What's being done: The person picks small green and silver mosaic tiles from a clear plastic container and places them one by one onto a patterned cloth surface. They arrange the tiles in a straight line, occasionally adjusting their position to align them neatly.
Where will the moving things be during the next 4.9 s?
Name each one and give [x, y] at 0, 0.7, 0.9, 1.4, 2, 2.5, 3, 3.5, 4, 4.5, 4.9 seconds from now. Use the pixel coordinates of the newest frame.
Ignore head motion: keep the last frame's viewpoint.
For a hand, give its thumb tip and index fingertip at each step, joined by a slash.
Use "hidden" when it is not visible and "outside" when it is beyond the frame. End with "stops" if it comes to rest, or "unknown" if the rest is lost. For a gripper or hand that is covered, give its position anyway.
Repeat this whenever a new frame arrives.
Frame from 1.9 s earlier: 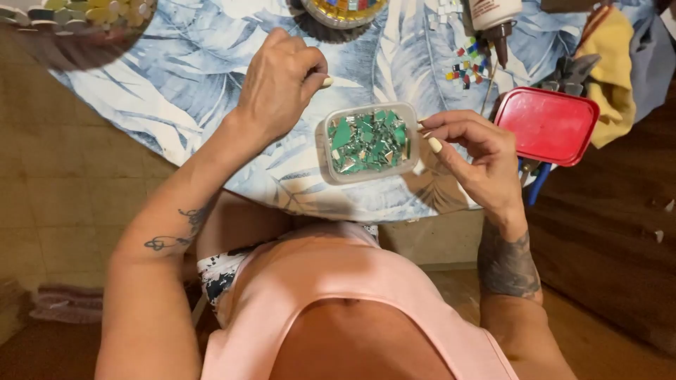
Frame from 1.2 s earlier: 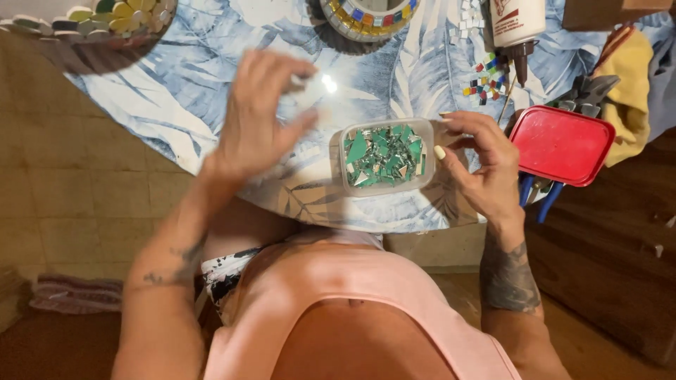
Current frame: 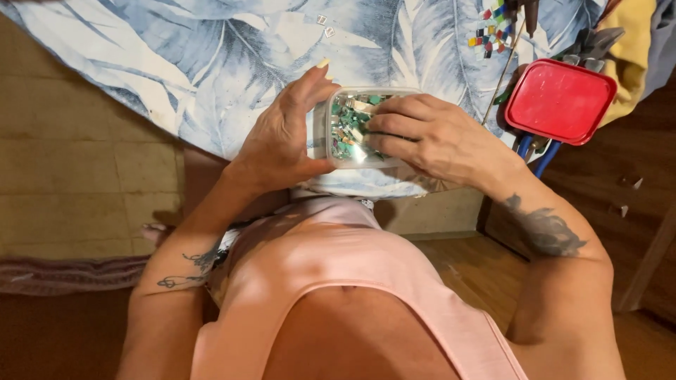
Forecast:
small square silver mirror tile: hidden hidden hidden hidden hidden hidden hidden hidden hidden [374, 57] [346, 34]
left hand: [348, 161]/[322, 77] [345, 171]/[320, 75] [343, 164]/[320, 73] [341, 159]/[319, 78] [345, 164]/[323, 77] [346, 163]/[320, 81] [349, 161]/[320, 86] [349, 162]/[317, 90] [346, 168]/[319, 83] [349, 164]/[317, 90] [339, 176]/[331, 86]
right hand: [382, 161]/[368, 139] [335, 114]/[339, 113] [344, 128]/[347, 119] [351, 32]/[347, 24] [353, 44]/[359, 35] [364, 150]/[357, 130] [375, 156]/[366, 143] [362, 134]/[358, 128] [344, 136]/[342, 128] [388, 61]/[391, 65] [345, 44]/[356, 33]

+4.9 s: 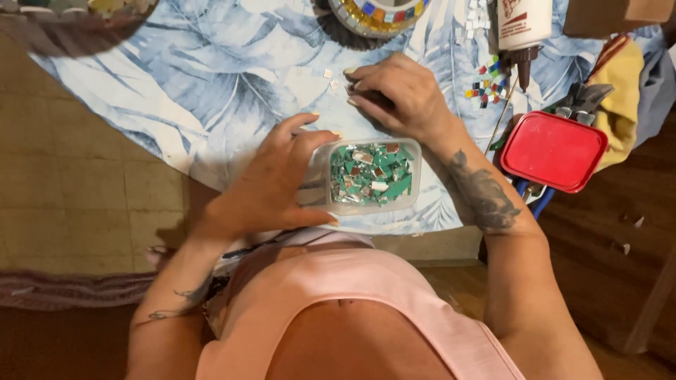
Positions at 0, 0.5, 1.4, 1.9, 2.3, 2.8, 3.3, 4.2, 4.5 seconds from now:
small square silver mirror tile: [327, 74] [330, 77] [331, 92] [333, 90] [329, 92] [327, 93] [334, 86] stops
left hand: [338, 222]/[334, 139] [326, 85]/[325, 62] [329, 97]/[325, 83] [330, 90]/[320, 77] [331, 94]/[328, 77] [329, 95]/[324, 78] [330, 94]/[325, 71] [312, 79]/[308, 57] [314, 82]/[312, 58]
right hand: [349, 98]/[360, 89] [353, 90]/[361, 84] [354, 93]/[344, 85] [347, 98]/[349, 89] [348, 99]/[351, 90] [346, 98]/[351, 89] [349, 90]/[351, 83] [356, 90]/[361, 77] [357, 88]/[358, 77]

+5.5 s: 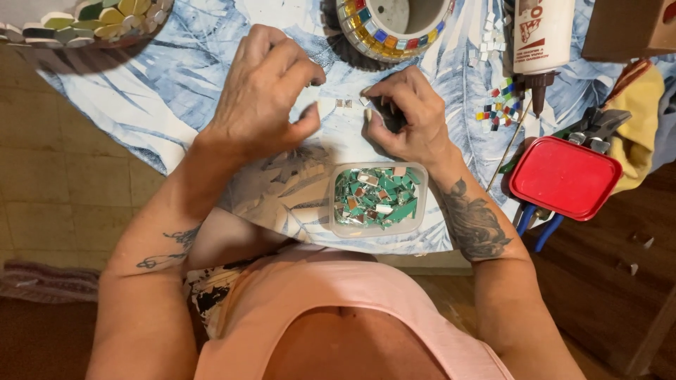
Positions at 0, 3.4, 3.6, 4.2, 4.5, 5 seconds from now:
clear plastic container of mosaic tiles: [378, 198] [384, 190] [364, 186] [368, 186] stops
left hand: [312, 99]/[315, 74] [102, 190]/[98, 203] unknown
right hand: [370, 108]/[370, 91] [374, 222]/[436, 170] [361, 220]/[403, 161] [344, 229]/[341, 212] [366, 228]/[352, 212] [381, 206]/[367, 197]

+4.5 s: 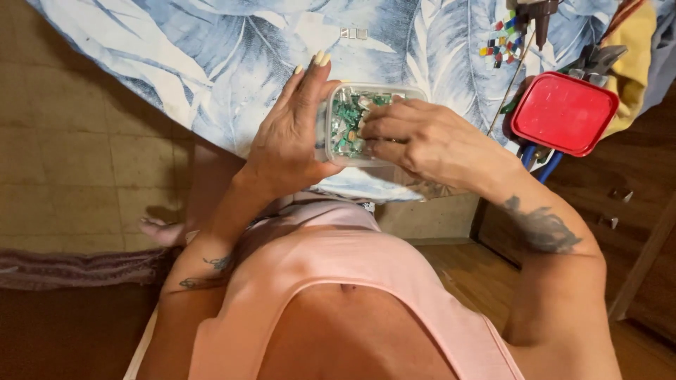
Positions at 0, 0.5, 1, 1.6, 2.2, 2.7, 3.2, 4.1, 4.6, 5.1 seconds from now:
left hand: [357, 152]/[320, 68] [355, 154]/[324, 70] [355, 148]/[323, 70] [356, 154]/[324, 71] [348, 154]/[325, 73] [351, 154]/[322, 73] [348, 158]/[324, 71] [348, 156]/[323, 72] [375, 187]/[382, 106] [359, 119]/[364, 130]
right hand: [377, 160]/[362, 144] [393, 134]/[379, 124] [374, 164]/[358, 146] [365, 120]/[370, 105] [385, 141]/[377, 128] [359, 125]/[358, 109] [405, 121]/[404, 116] [383, 111]/[385, 110] [409, 138]/[410, 132] [428, 136]/[424, 127]

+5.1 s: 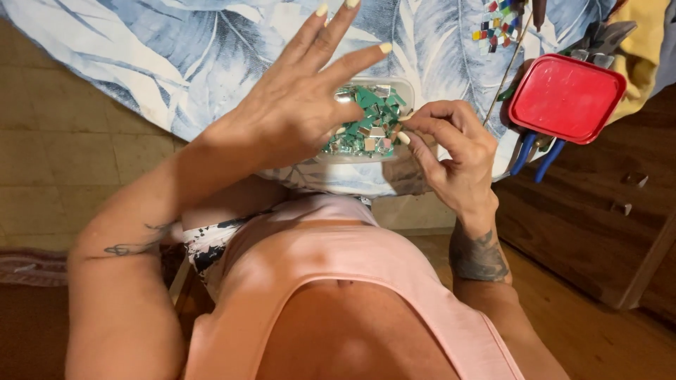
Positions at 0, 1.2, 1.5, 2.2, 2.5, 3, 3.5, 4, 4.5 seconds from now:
left hand: [338, 114]/[344, 126] [336, 116]/[379, 125] [335, 122]/[333, 129] [309, 107]/[320, 110] [315, 118]/[334, 123] [312, 110]/[326, 116] [308, 107]/[327, 110] [312, 96]/[326, 99] [318, 86]/[306, 88]
right hand: [412, 130]/[407, 121] [416, 118]/[403, 102] [424, 127]/[413, 115] [366, 119]/[379, 111] [379, 117]/[381, 111] [388, 136]/[388, 121] [363, 114]/[369, 105] [372, 144]/[384, 134] [355, 112]/[354, 102]

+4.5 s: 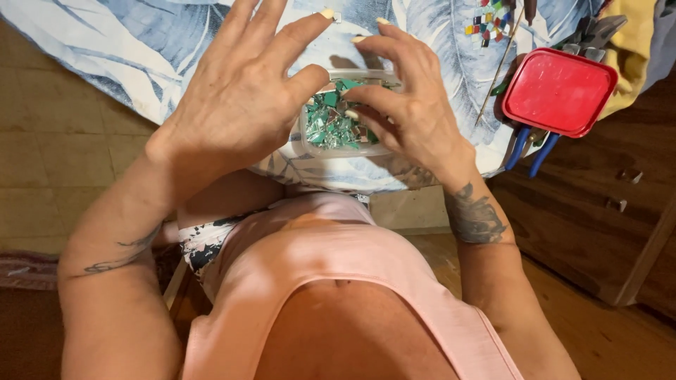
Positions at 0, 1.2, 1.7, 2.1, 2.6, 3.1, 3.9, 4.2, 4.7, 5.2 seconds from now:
tiny mirror tile fragment: hidden hidden hidden [398, 101] [398, 112] [405, 104] [408, 104] [413, 103] [401, 113] [420, 60]
left hand: [312, 73]/[300, 75] [313, 67]/[323, 66] [289, 86]/[302, 84] [321, 124]/[332, 118] [354, 119]/[329, 132] [344, 117]/[331, 125] [355, 124]/[343, 139] [358, 121]/[341, 133] [328, 100]/[334, 103] [291, 85]/[303, 79]
right hand: [350, 102]/[349, 92] [373, 119]/[367, 116] [360, 116]/[373, 115] [408, 108]/[412, 102] [403, 112]/[413, 103] [411, 105]/[413, 101] [412, 107]/[418, 101] [417, 107]/[424, 100] [406, 121]/[413, 100] [427, 64]/[427, 56]

